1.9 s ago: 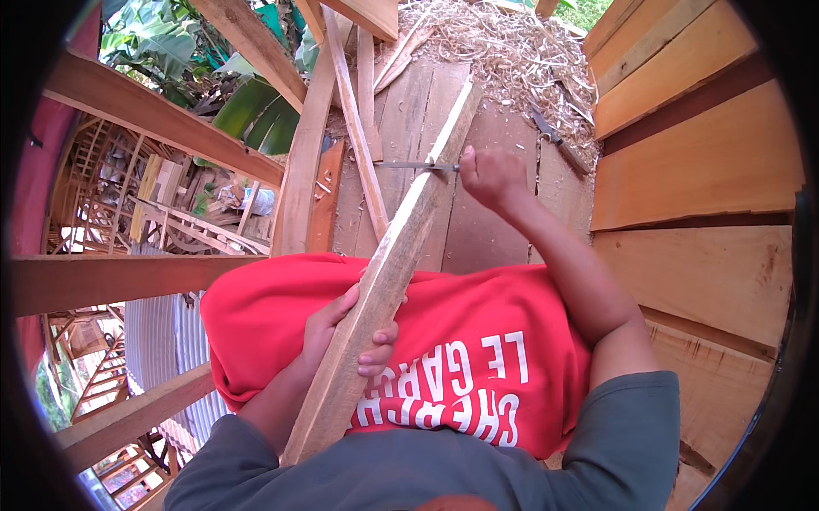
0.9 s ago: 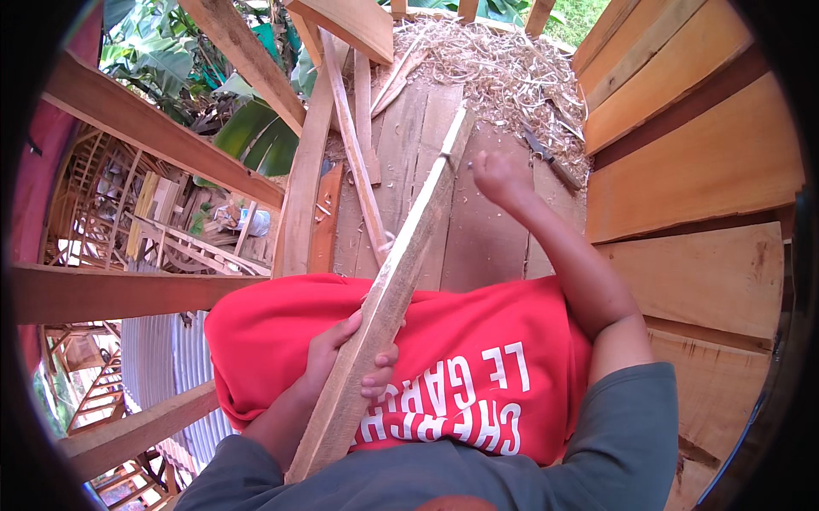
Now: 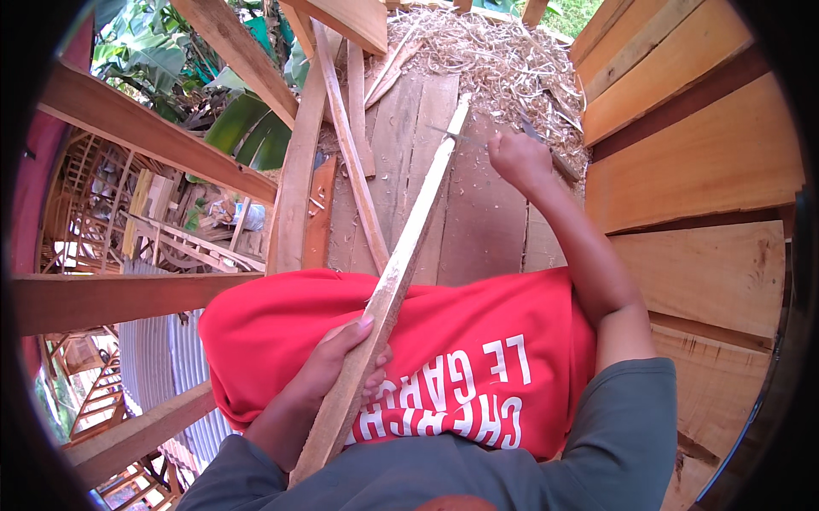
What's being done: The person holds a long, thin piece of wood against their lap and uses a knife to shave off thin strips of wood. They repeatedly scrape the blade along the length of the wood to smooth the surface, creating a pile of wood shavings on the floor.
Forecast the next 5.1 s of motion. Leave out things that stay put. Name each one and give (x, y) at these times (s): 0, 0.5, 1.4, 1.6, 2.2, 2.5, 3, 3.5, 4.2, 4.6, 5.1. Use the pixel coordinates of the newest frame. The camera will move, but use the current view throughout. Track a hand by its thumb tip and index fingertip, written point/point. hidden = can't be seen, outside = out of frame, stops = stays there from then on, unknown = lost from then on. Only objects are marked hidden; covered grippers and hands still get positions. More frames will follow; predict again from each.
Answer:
long pale wooden stick: (392, 286) (391, 289) (391, 286) (388, 287) (391, 294) (409, 290) (395, 286) (395, 289) (394, 288) (392, 286) (403, 294)
small knife with dark handle: (473, 141) (445, 166) (444, 149) (433, 165) (453, 150) (489, 122) (455, 126) (446, 139) (478, 120) (440, 173) (440, 192)
left hand: (367, 318)/(389, 331) (363, 318)/(393, 330) (361, 315)/(395, 330) (360, 316)/(392, 330) (366, 319)/(394, 330) (373, 331)/(401, 341) (363, 325)/(390, 333) (366, 326)/(389, 335) (366, 327)/(390, 334) (365, 323)/(388, 334) (385, 328)/(397, 324)
right hand: (482, 147)/(493, 167) (462, 159)/(475, 179) (460, 153)/(471, 176) (458, 151)/(469, 173) (476, 139)/(487, 159) (506, 119)/(514, 140) (471, 135)/(476, 148) (457, 142)/(482, 170) (479, 126)/(496, 144) (466, 170)/(472, 173) (463, 173)/(483, 192)

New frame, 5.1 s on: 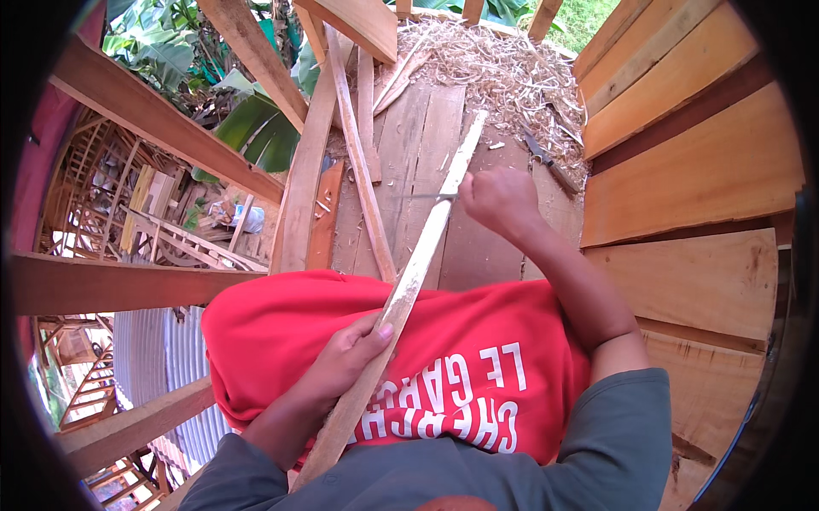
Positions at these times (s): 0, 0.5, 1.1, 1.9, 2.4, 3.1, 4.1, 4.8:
small knife with dark handle: (444, 197) (455, 176) (437, 190) (441, 167) (455, 150) (471, 147) (482, 125) (472, 135)
right hand: (467, 178)/(485, 198) (470, 171)/(487, 190) (470, 161)/(486, 180) (473, 149)/(482, 172) (478, 145)/(488, 169) (485, 137)/(492, 156) (494, 129)/(497, 139) (473, 145)/(498, 164)

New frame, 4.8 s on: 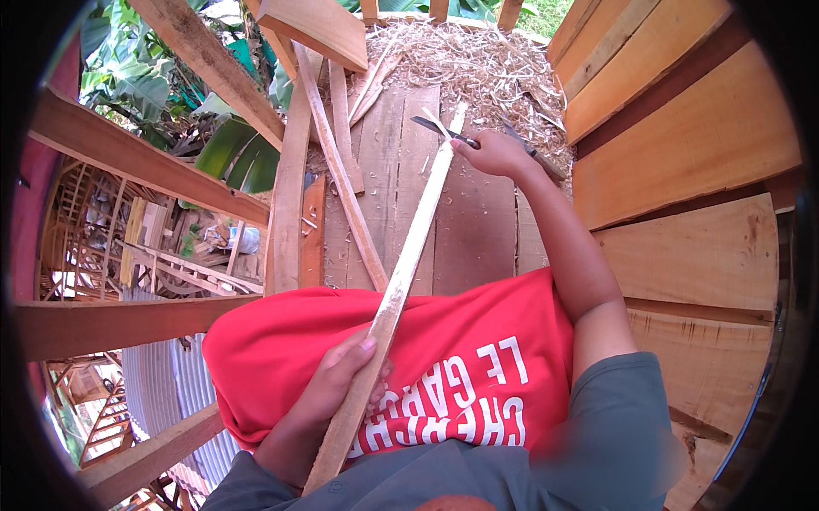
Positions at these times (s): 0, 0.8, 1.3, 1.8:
right hand: (452, 145)/(480, 160) (463, 126)/(485, 154) (451, 136)/(479, 152) (454, 144)/(480, 158)

